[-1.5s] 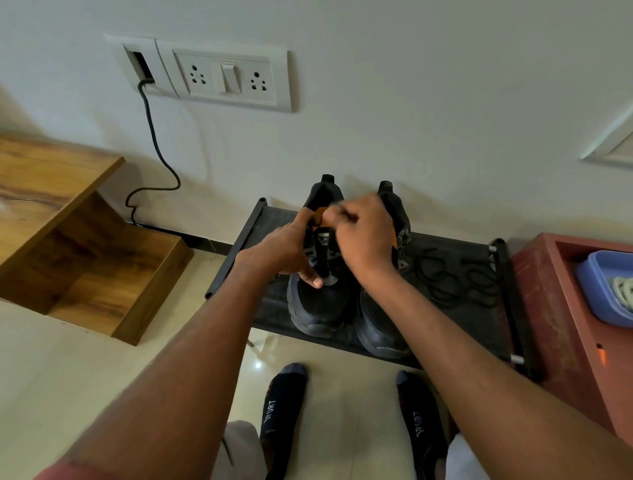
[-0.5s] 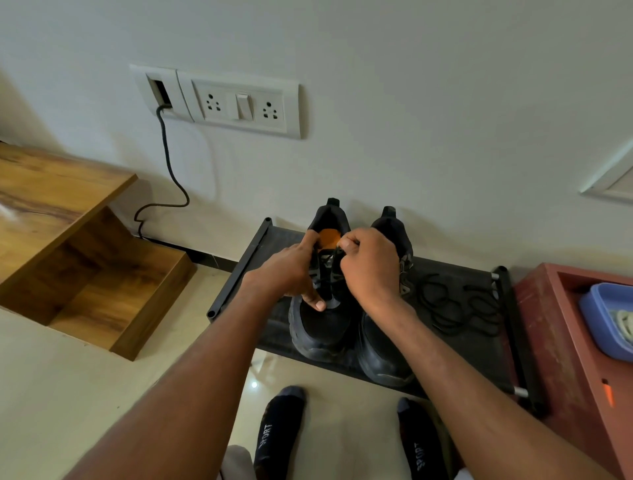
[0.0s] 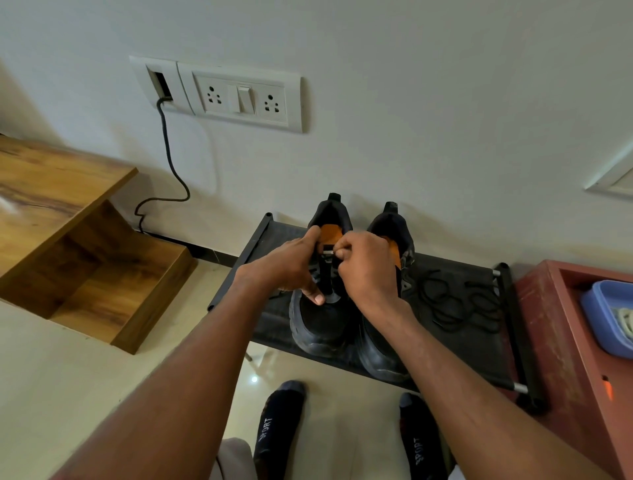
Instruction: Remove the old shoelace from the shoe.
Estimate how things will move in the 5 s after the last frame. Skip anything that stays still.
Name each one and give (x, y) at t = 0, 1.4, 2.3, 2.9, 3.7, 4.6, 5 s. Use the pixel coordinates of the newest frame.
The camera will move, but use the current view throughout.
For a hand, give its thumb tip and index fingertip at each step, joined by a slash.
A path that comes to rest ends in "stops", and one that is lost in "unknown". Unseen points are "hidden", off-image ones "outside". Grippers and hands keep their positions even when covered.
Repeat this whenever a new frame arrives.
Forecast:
black shoelace: (331, 252) (326, 266) (314, 244) (293, 233) (308, 266) (326, 264) (323, 264)
left hand: (320, 305)/(320, 249) (334, 280)/(328, 269) (311, 221)/(315, 232) (294, 188)/(292, 199) (324, 255)/(308, 252) (314, 315)/(325, 235) (311, 314)/(320, 228)
right hand: (345, 251)/(336, 250) (322, 317)/(338, 239) (323, 317)/(340, 239) (322, 316)/(335, 240) (321, 317)/(334, 239) (335, 261)/(332, 263) (324, 264)/(325, 265)

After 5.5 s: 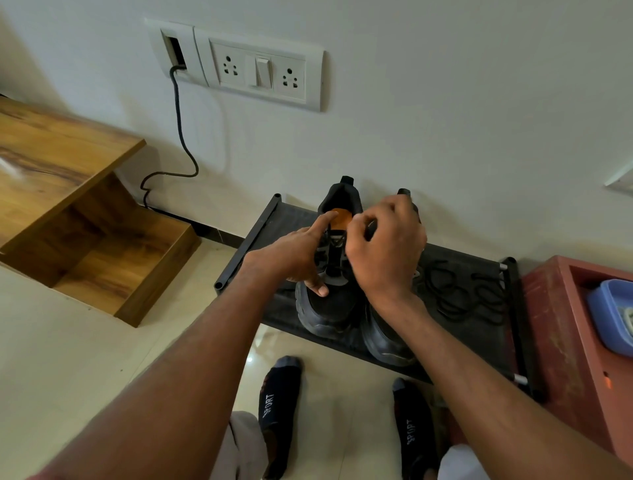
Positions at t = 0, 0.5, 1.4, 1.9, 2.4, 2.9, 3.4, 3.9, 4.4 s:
black shoelace: (341, 238) (360, 212) (343, 249) (340, 249) (354, 240) (339, 259) (332, 261) (339, 255) (342, 261)
left hand: (320, 296)/(333, 211) (319, 295)/(332, 211) (320, 295)/(333, 212) (320, 295)/(333, 213) (328, 289)/(340, 219) (339, 276)/(334, 270) (346, 251)/(329, 263) (342, 251)/(331, 255) (344, 256)/(332, 255)
right hand: (356, 221)/(360, 220) (383, 201)/(375, 206) (348, 246)/(358, 245) (341, 258)/(354, 246) (373, 212)/(379, 231) (347, 273)/(353, 231) (329, 306)/(346, 231) stops

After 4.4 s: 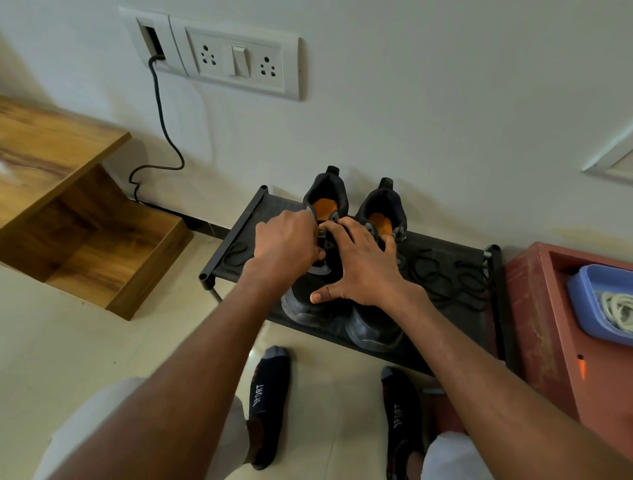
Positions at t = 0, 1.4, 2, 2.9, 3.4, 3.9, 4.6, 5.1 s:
black shoelace: (322, 249) (291, 199) (315, 223) (305, 222) (290, 250) (321, 246) (316, 250) (324, 249)
left hand: (324, 245)/(312, 244) (292, 150)/(293, 163) (318, 184)/(310, 202) (299, 196)/(301, 199) (280, 229)/(270, 229) (314, 298)/(323, 214) (314, 291)/(313, 194) (315, 292)/(312, 195)
right hand: (309, 295)/(326, 219) (309, 295)/(323, 221) (308, 295)/(323, 220) (307, 295)/(329, 218) (308, 267)/(321, 233) (332, 237)/(333, 236) (321, 252)/(321, 241) (328, 246)/(328, 247)

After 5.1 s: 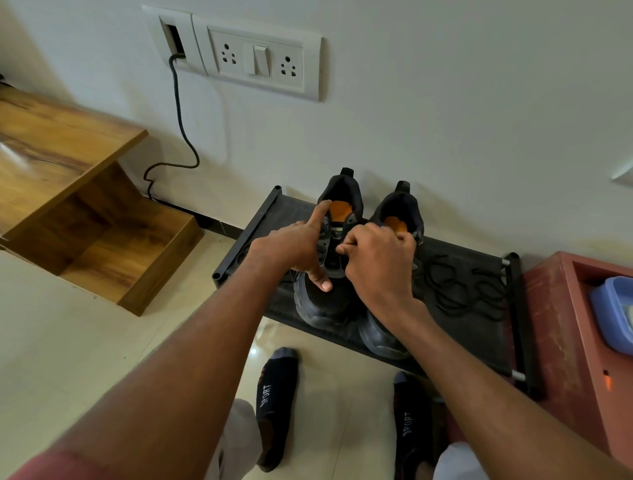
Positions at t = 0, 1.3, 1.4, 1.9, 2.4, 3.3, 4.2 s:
black shoelace: (340, 252) (349, 240) (351, 233) (336, 258) (348, 247) (358, 229) (355, 226)
right hand: (344, 249)/(344, 250) (365, 226)/(360, 226) (369, 224)/(364, 215) (338, 251)/(334, 246) (352, 234)/(348, 230) (384, 207)/(383, 204) (341, 227)/(346, 230)

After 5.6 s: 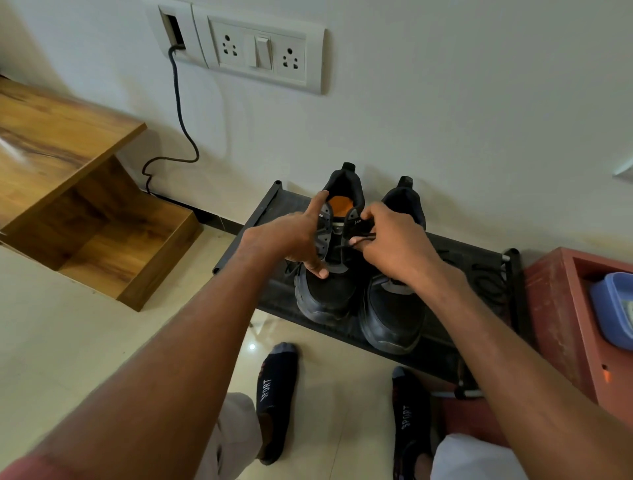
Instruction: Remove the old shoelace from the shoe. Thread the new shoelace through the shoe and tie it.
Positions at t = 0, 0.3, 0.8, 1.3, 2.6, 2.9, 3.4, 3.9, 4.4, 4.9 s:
black shoelace: (358, 240) (351, 259) (429, 190) (401, 200) (355, 246) (373, 238) (407, 219) (461, 264) (462, 270) (467, 290)
left hand: (322, 278)/(324, 190) (325, 289)/(331, 198) (324, 293)/(334, 199) (324, 293)/(334, 200) (325, 292)/(340, 198) (324, 292)/(340, 199) (393, 246)/(391, 197) (466, 258)/(463, 238) (459, 252)/(467, 251) (558, 265)/(567, 250)
right hand: (354, 242)/(362, 219) (349, 264)/(357, 259) (420, 164)/(410, 173) (412, 185)/(407, 187) (353, 249)/(354, 253) (389, 227)/(385, 220) (406, 234)/(411, 227) (479, 274)/(470, 261) (475, 276)/(463, 271) outside/(625, 266)

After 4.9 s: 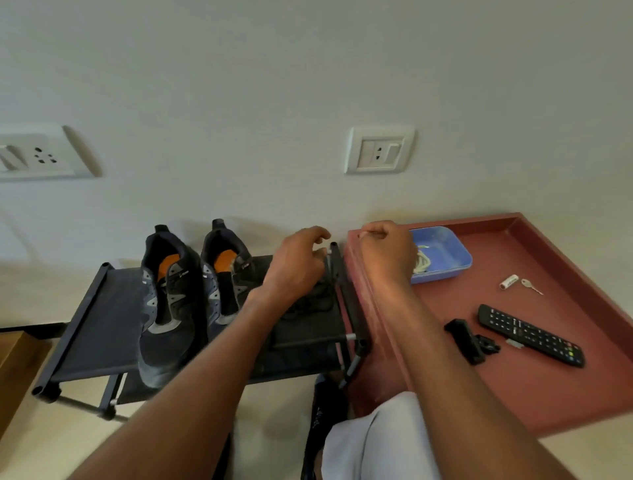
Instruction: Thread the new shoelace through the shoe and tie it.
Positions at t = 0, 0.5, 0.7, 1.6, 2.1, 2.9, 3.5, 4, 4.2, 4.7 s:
white shoelace: (421, 261) (406, 255) (409, 247) (262, 267) (243, 253) (245, 260) (256, 293) (265, 296) stops
left hand: (328, 248)/(333, 236) (384, 284)/(403, 252) (383, 271)/(393, 239) (236, 238)/(240, 261) (207, 222)/(210, 227) (204, 227)/(208, 236) (202, 267)/(206, 274) (205, 321)/(171, 281) (203, 346)/(175, 272) (202, 357)/(173, 270)
right hand: (378, 238)/(366, 233) (405, 256)/(417, 264) (417, 231)/(427, 247) (309, 227)/(311, 234) (269, 225)/(258, 232) (244, 248)/(241, 249) (233, 278)/(231, 274) (244, 284)/(250, 295) (249, 287)/(253, 287) (246, 296)/(246, 295)

